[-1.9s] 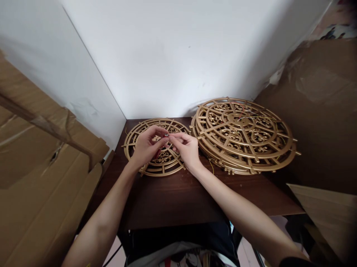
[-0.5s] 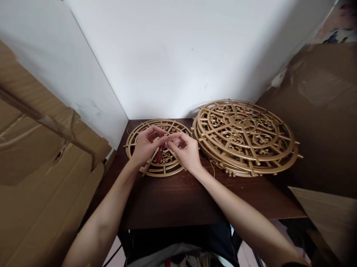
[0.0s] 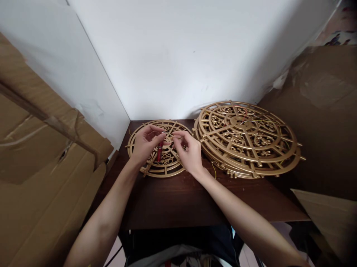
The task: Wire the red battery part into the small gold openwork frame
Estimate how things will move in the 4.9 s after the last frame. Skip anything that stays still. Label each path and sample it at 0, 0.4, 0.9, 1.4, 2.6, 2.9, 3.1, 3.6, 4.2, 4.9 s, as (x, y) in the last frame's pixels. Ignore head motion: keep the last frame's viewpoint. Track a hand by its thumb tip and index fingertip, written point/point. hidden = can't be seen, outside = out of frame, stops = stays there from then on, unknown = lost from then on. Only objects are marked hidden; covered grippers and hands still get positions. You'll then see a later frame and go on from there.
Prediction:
red cylindrical battery part: (160, 151) (149, 141) (150, 139) (149, 139) (155, 142) (154, 139) (154, 140) (155, 140) (149, 141) (145, 142)
left hand: (168, 136)/(163, 134) (149, 126)/(145, 127) (146, 125)/(143, 127) (145, 126)/(143, 127) (149, 129)/(149, 129) (151, 129)/(151, 129) (153, 128)/(152, 129) (153, 128)/(152, 129) (148, 126)/(145, 127) (145, 124)/(144, 125)
right hand: (176, 140)/(172, 136) (174, 140)/(170, 138) (164, 149)/(160, 150) (165, 150)/(161, 152) (160, 154)/(160, 153) (161, 155)/(153, 152) (161, 156)/(152, 153) (160, 156)/(151, 153) (168, 148)/(166, 142) (177, 148)/(170, 149)

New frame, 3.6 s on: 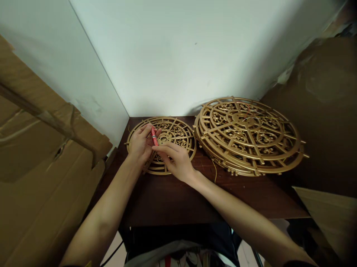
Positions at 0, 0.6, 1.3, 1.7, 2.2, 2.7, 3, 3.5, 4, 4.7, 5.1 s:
red cylindrical battery part: (155, 136) (149, 138) (144, 138) (146, 137) (150, 135) (152, 138) (152, 138) (152, 136) (153, 134) (155, 136) (155, 136)
left hand: (152, 125)/(151, 126) (147, 122)/(144, 123) (144, 121)/(143, 121) (148, 120)/(147, 121) (159, 134)/(159, 132) (159, 140)/(158, 141) (156, 139)/(156, 140) (157, 134)/(158, 135) (157, 135)/(160, 131) (164, 136)/(163, 138) (164, 137)/(162, 139)
right hand: (160, 153)/(151, 151) (168, 145)/(166, 139) (177, 145)/(170, 146) (172, 148)/(157, 137) (168, 144)/(168, 131) (169, 145)/(169, 136) (170, 144)/(163, 141) (161, 137)/(158, 137) (163, 134)/(161, 134) stops

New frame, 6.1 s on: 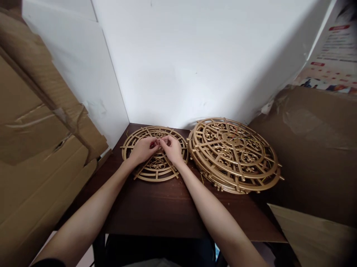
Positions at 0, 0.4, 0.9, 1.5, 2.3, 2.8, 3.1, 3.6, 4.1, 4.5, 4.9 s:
red cylindrical battery part: (153, 144) (151, 143) (147, 140) (148, 152) (148, 151) (150, 146) (151, 144) (146, 139) (150, 141) stops
left hand: (160, 145)/(157, 149) (159, 145)/(157, 147) (151, 139)/(154, 138) (158, 141)/(156, 139) (160, 144)/(159, 140) (160, 143)/(161, 139) (160, 144)/(160, 139) (156, 138)/(158, 133) (157, 140)/(161, 137) stops

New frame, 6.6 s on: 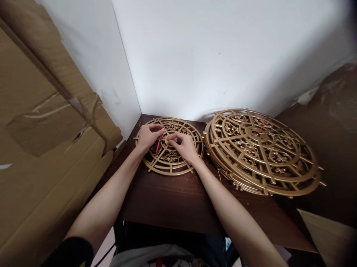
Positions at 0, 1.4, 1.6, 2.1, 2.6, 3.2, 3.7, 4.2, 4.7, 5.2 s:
red cylindrical battery part: (158, 144) (165, 138) (165, 139) (164, 137) (162, 139) (169, 134) (168, 136) (161, 132) (155, 145) (154, 141)
left hand: (165, 131)/(165, 127) (170, 129)/(167, 128) (170, 128)/(167, 128) (169, 129)/(166, 127) (170, 130)/(170, 127) (174, 138)/(174, 139) (171, 138)/(171, 140) (172, 134)/(170, 135) (166, 126)/(161, 126) (160, 121)/(155, 123)
right hand: (169, 141)/(167, 141) (166, 147)/(167, 148) (166, 147)/(168, 148) (168, 139)/(171, 142) (174, 132)/(175, 135) (181, 128)/(183, 127) (181, 132)/(179, 130) (182, 132)/(180, 129) (183, 132)/(179, 131) (181, 133)/(177, 131)

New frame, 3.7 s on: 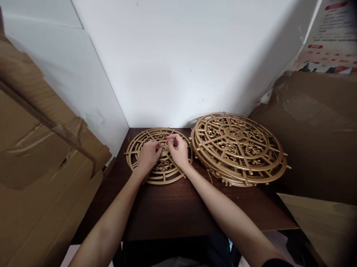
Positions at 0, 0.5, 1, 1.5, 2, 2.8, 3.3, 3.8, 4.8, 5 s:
red cylindrical battery part: (158, 147) (150, 144) (146, 158) (145, 154) (147, 154) (148, 146) (154, 147) (151, 145) stops
left hand: (161, 148)/(162, 150) (161, 144)/(159, 146) (155, 138)/(150, 138) (148, 134)/(144, 137) (151, 134)/(146, 135) (158, 148)/(159, 144) (163, 147)/(161, 150) (161, 146)/(159, 147) stops
right hand: (170, 142)/(167, 140) (170, 141)/(168, 139) (171, 141)/(168, 140) (169, 142)/(166, 141) (164, 147)/(159, 147) (162, 154)/(152, 150) (170, 149)/(161, 146) (165, 150)/(163, 150) stops

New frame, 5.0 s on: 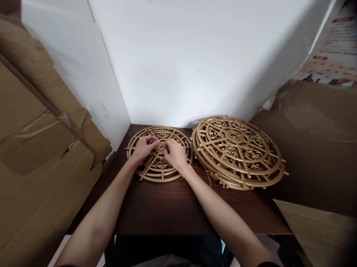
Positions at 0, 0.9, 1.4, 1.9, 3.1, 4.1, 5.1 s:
red cylindrical battery part: (150, 142) (144, 156) (145, 159) (146, 160) (144, 155) stops
left hand: (162, 141)/(160, 143) (159, 136)/(159, 133) (164, 139)/(164, 140) (165, 140)/(164, 142) (156, 132)/(156, 133) (157, 133)/(155, 133) (153, 132)/(151, 131)
right hand: (166, 148)/(162, 147) (169, 137)/(164, 143) (166, 144)/(163, 139) (161, 146)/(161, 145) (171, 147)/(164, 146) (165, 145)/(160, 139) (172, 142)/(168, 142)

